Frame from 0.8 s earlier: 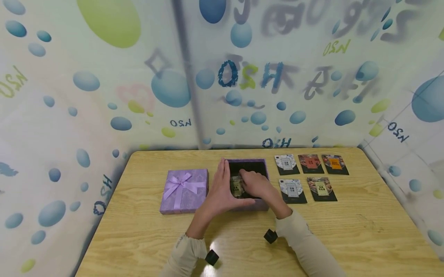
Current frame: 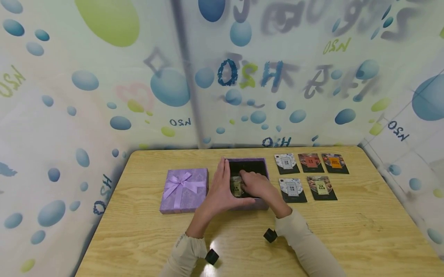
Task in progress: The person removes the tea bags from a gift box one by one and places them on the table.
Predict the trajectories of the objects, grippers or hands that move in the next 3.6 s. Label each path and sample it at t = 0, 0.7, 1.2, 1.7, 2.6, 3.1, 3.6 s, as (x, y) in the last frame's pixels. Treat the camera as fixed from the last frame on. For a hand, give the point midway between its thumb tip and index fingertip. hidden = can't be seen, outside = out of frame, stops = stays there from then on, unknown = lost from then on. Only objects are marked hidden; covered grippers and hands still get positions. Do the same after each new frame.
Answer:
black tea bag packet with pale yellow label: (238, 189) (237, 183) (242, 176) (248, 171) (267, 175) (286, 173) (310, 171)
right hand: (237, 182) (233, 175) (244, 168) (252, 165) (273, 168) (292, 166) (316, 164)

